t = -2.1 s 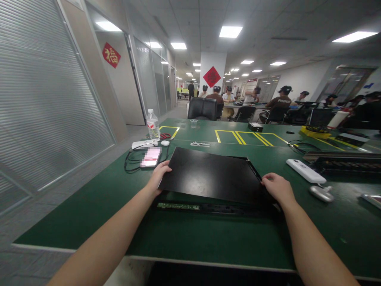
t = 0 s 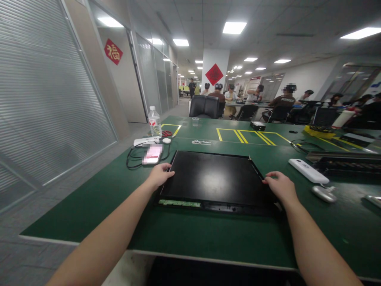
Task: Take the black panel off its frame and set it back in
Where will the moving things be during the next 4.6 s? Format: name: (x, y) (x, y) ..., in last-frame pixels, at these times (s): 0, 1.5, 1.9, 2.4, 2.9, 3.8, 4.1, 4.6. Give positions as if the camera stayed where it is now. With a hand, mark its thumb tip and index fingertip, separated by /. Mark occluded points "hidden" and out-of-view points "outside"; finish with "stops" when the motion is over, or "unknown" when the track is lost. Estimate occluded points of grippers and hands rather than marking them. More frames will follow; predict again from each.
left hand: (178, 174)/(175, 171) (175, 176)/(175, 170) (170, 174)/(169, 167) (166, 175)/(165, 177) (165, 175)/(165, 180) (168, 169)/(164, 171) (172, 165)/(166, 169) (173, 165)/(164, 167)

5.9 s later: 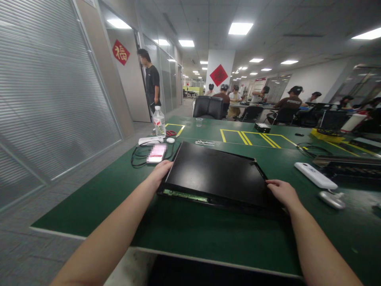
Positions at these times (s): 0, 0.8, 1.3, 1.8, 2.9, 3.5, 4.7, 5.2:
black flat panel: (218, 172) (218, 172) (217, 172) (218, 171) (218, 168) (218, 162) hidden (306, 168)
left hand: (181, 162)/(171, 165) (182, 160)/(180, 160) (181, 160)/(181, 160) (182, 160)/(180, 160) (181, 164)/(183, 152) (175, 160)/(178, 147) (179, 169)/(179, 166) (179, 172)/(181, 171)
right hand: (269, 185)/(265, 184) (269, 185)/(265, 184) (268, 185)/(264, 184) (268, 185)/(264, 184) (268, 184)/(265, 181) (271, 175)/(268, 172) unknown

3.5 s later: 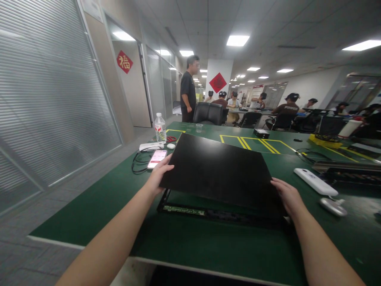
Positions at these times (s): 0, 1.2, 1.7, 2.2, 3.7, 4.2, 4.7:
black flat panel: (218, 168) hidden (305, 174) hidden (293, 173) (283, 169) (263, 170)
left hand: (176, 167)/(179, 154) (179, 175)/(179, 173) (180, 179)/(181, 177) (181, 181)/(182, 178) (182, 182)/(183, 180) (180, 179)/(182, 177) (177, 166)/(175, 164)

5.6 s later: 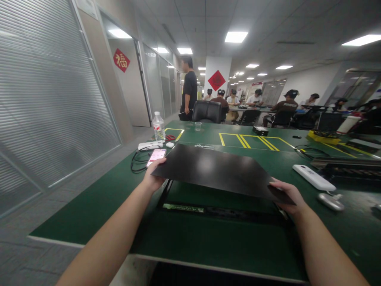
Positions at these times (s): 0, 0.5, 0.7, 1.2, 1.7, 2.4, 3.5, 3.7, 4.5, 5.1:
black flat panel: (219, 169) (207, 170) (206, 169) (207, 170) (208, 171) (212, 172) (216, 175) stops
left hand: (167, 160)/(171, 156) (163, 160)/(168, 151) (162, 159)/(166, 152) (162, 159)/(165, 152) (166, 160)/(170, 153) (170, 163)/(174, 154) (176, 168)/(179, 159) (177, 168)/(180, 160) (177, 169)/(180, 162) (177, 166)/(176, 161)
right hand: (268, 184)/(256, 173) (262, 187)/(255, 180) (263, 185)/(257, 175) (267, 180)/(262, 172) (269, 178)/(265, 174) (275, 176)/(270, 173) (275, 177)/(274, 177) (275, 177)/(274, 177) (270, 178)/(270, 179) (270, 180)/(269, 180)

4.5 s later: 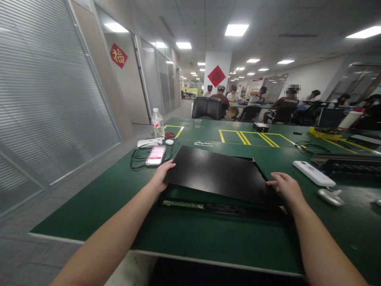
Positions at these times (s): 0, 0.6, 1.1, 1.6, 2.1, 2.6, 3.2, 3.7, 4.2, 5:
left hand: (177, 166)/(179, 159) (177, 163)/(176, 158) (178, 166)/(177, 158) (179, 168)/(176, 161) (179, 170)/(175, 163) (179, 172)/(177, 162) (179, 173)/(177, 164) (179, 171)/(177, 164) (181, 172)/(177, 166) (181, 175)/(178, 169)

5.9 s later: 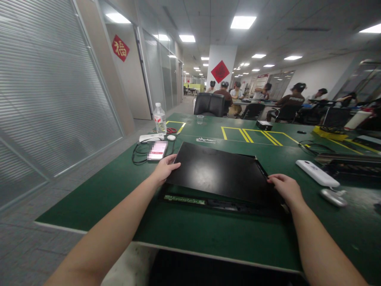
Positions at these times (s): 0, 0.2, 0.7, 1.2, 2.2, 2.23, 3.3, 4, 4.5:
left hand: (184, 165)/(180, 156) (184, 166)/(181, 158) (184, 167)/(181, 158) (184, 169)/(182, 159) (181, 168)/(180, 158) (181, 168)/(180, 158) (179, 174)/(180, 168) (185, 184)/(187, 172) (185, 195)/(187, 190)

